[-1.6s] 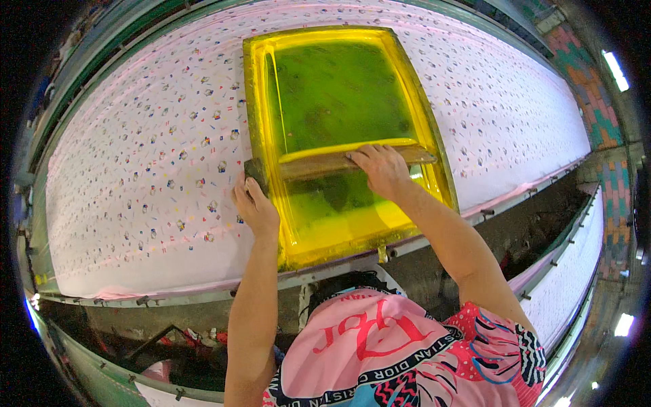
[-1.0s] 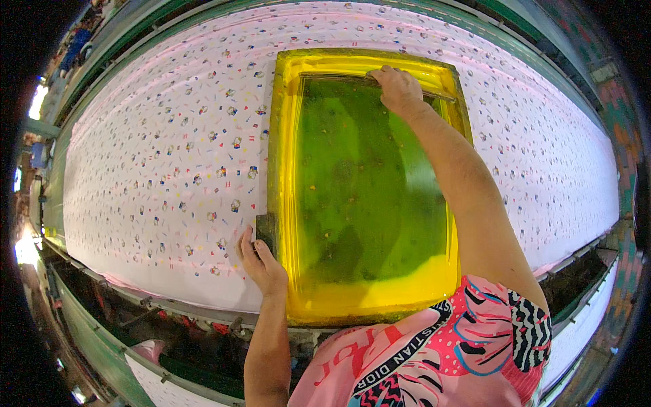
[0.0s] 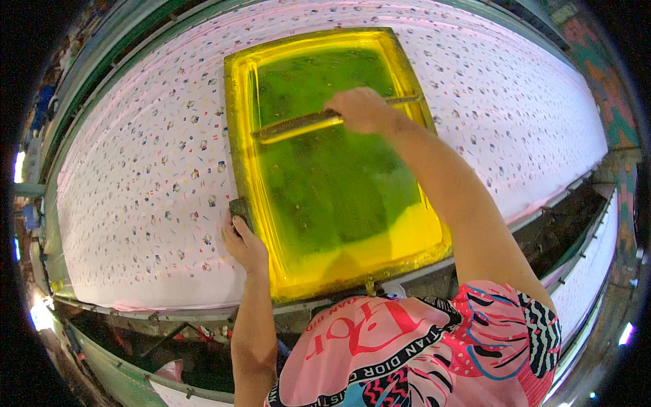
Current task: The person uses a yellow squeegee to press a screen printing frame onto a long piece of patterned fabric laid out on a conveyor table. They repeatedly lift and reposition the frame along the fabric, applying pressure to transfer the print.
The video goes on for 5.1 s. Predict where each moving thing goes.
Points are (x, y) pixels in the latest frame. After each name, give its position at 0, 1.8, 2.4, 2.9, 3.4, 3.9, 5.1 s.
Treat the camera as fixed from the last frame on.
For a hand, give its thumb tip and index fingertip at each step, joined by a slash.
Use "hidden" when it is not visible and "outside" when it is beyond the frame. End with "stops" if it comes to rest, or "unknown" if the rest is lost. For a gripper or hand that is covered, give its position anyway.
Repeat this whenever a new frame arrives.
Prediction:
yellow-edged screen printing frame with green mesh: (331, 153) (336, 154) (341, 143) (437, 119) (494, 120) (505, 123) (505, 126)
wooden squeegee with yellow blade: (336, 116) (368, 267) (368, 267) (368, 267) (368, 267) (368, 267) (539, 196)
left hand: (236, 218)/(229, 211) (239, 215)/(231, 218) (237, 214)/(232, 212) (348, 162)/(336, 158) (464, 154)/(454, 149) (489, 156)/(481, 152) (489, 149)/(476, 146)
right hand: (347, 119)/(330, 111) (431, 205)/(439, 191) (443, 193)/(450, 184) (511, 160)/(512, 155) (542, 160)/(542, 156) (546, 162)/(545, 157) (543, 199)/(536, 189)

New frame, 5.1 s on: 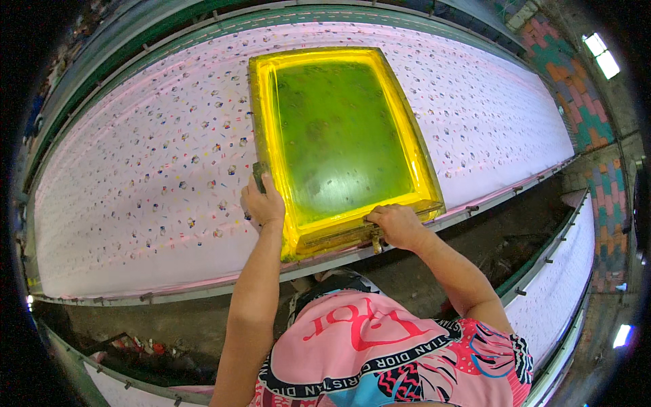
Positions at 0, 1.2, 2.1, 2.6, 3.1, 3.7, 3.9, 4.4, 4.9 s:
yellow-edged screen printing frame with green mesh: (339, 140) (339, 140) (339, 140) (339, 140) (339, 140) (339, 140) (336, 142) (334, 140) (387, 124)
wooden squeegee with yellow blade: (371, 227) (322, 72) (335, 92) (364, 186) (377, 226) (385, 221) stops
left hand: (267, 176)/(257, 175) (249, 193)/(245, 191) (245, 190)/(245, 189) (256, 176)/(248, 175) (266, 175)/(252, 177) (250, 181)/(239, 187) (247, 186)/(240, 191) (244, 190)/(235, 191) (302, 154)/(294, 153)
right hand: (384, 230)/(368, 217) (330, 77)/(318, 69) (341, 95)/(330, 93) (370, 188)/(357, 181) (369, 242)/(364, 222) (424, 192)/(428, 176) (417, 189)/(422, 173) (418, 180)/(422, 173) (464, 153)/(465, 147)

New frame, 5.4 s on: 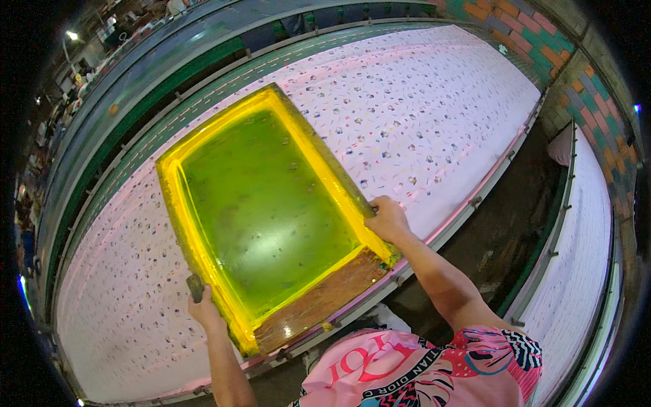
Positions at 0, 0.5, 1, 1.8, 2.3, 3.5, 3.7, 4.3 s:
yellow-edged screen printing frame with green mesh: (267, 214) (311, 190) (320, 192) stops
wooden squeegee with yellow blade: (323, 301) (323, 301) (323, 301) (384, 260) (344, 222) (277, 123) (285, 132) (351, 224)
left hand: (207, 286)/(202, 284) (255, 268)/(245, 269) (263, 265)/(257, 264) (262, 253)/(259, 253) (257, 261)/(257, 256) (258, 276)/(257, 273) (256, 275)/(256, 271) (261, 256)/(248, 257)
right hand: (368, 220)/(372, 207) (412, 199)/(414, 188) (412, 206)/(409, 188) (396, 263)/(378, 256) (354, 227)/(336, 222) (284, 120)/(272, 118) (289, 129)/(279, 128) (359, 222)/(346, 220)

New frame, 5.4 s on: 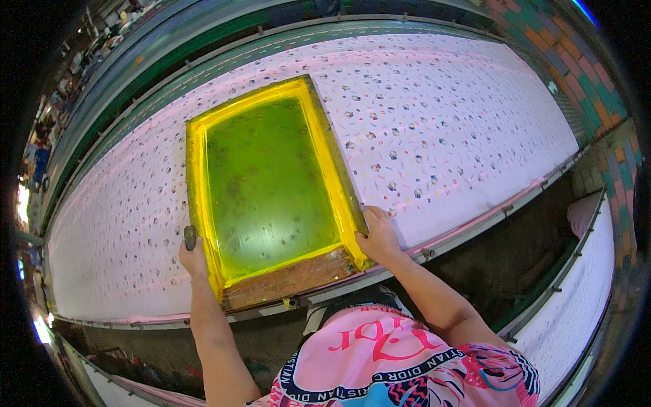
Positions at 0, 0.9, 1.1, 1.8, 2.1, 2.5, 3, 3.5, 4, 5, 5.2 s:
yellow-edged screen printing frame with green mesh: (270, 188) (274, 181) (298, 173) (430, 136) (445, 136) (450, 138) stops
wooden squeegee with yellow blade: (290, 280) (290, 280) (290, 280) (290, 280) (290, 280) (290, 280) (496, 195) (494, 197) (463, 141) (423, 73) (432, 82)
left hand: (199, 238)/(194, 240) (197, 241)/(194, 239) (212, 225)/(209, 222) (380, 173)/(372, 169) (409, 171)/(400, 167) (418, 170)/(409, 166) (419, 168)/(410, 166) (416, 160)/(402, 162) (418, 165)/(404, 163) (420, 174)/(405, 174) (419, 171)/(405, 171)
right hand: (355, 233)/(360, 211) (360, 214)/(368, 205) (393, 192)/(400, 184) (497, 164)/(498, 159) (507, 166)/(507, 160) (513, 168)/(513, 156) (505, 198)/(496, 189) (503, 201)/(493, 193) (471, 146)/(461, 139) (431, 73)/(421, 69) (437, 81)/(428, 77)

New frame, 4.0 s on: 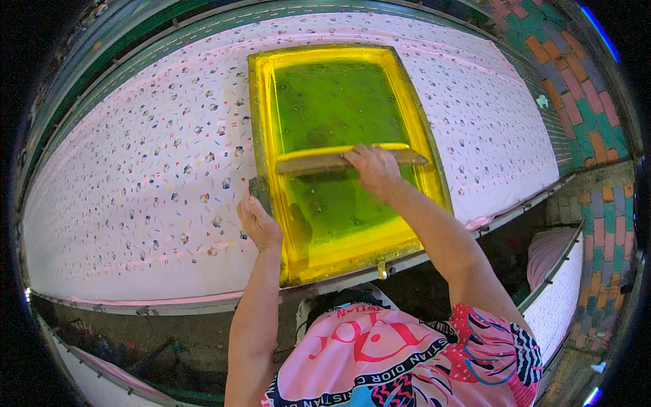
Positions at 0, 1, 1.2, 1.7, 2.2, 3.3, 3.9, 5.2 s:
yellow-edged screen printing frame with green mesh: (344, 153) (344, 153) (344, 153) (344, 153) (344, 153) (344, 153) (350, 143) (492, 136)
wooden squeegee with yellow blade: (351, 160) (330, 62) (338, 75) (356, 157) (377, 232) (374, 253) stops
left hand: (252, 198)/(248, 189) (247, 211)/(241, 205) (247, 207)/(242, 201) (250, 194)/(242, 192) (269, 188)/(244, 181) (246, 202)/(237, 205) (243, 200)/(236, 198) (468, 161)/(461, 157)
right hand: (361, 167)/(348, 156) (342, 60)/(329, 54) (346, 70)/(336, 66) (368, 158)/(355, 152) (383, 241)/(373, 228) (427, 205)/(435, 187) (439, 193)/(442, 183) (525, 172)/(524, 167)

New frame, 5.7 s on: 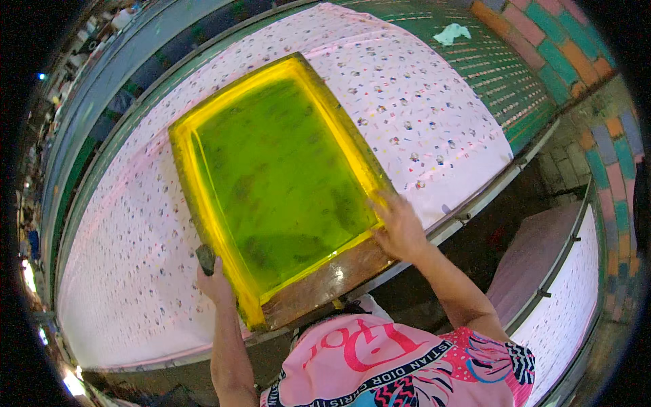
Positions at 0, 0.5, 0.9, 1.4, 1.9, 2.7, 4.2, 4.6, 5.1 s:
wooden squeegee with yellow blade: (331, 283) (337, 265) (337, 266) (291, 195) (252, 115) (257, 112) (326, 316) stops
left hand: (219, 259)/(212, 256) (224, 250)/(216, 249) (210, 250)/(212, 243) (211, 257)/(211, 248) (210, 266)/(209, 258) (208, 269)/(209, 261) (202, 263)/(199, 267) (196, 291)/(192, 293) (207, 294)/(204, 299)
right hand: (375, 232)/(370, 210) (340, 278)/(322, 269) (338, 279)/(320, 269) (295, 205)/(278, 199) (259, 121)/(243, 115) (259, 116)/(253, 113) (426, 249)/(426, 235) (435, 251)/(429, 236) (368, 248)/(371, 221)

